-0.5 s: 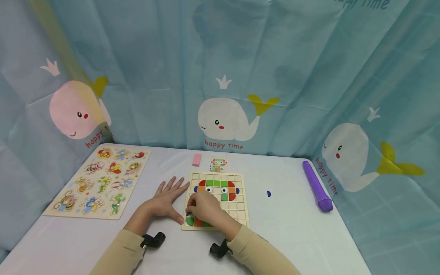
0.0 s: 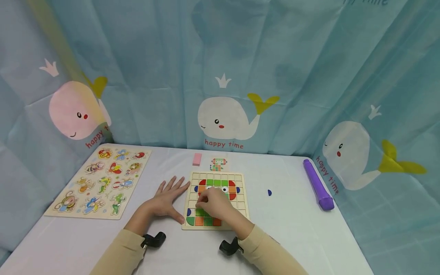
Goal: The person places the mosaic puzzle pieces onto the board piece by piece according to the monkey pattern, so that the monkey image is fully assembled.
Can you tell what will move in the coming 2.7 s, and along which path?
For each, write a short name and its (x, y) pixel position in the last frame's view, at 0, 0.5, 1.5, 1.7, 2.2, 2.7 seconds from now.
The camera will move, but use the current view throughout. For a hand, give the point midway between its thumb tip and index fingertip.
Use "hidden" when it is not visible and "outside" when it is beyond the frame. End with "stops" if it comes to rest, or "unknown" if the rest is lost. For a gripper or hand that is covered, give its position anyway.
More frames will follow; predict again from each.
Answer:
blue semicircle puzzle piece: (269, 192) (269, 192) hidden hidden (240, 195) hidden
right hand: (192, 208) (227, 196) (264, 197) (262, 197) (236, 196) unknown

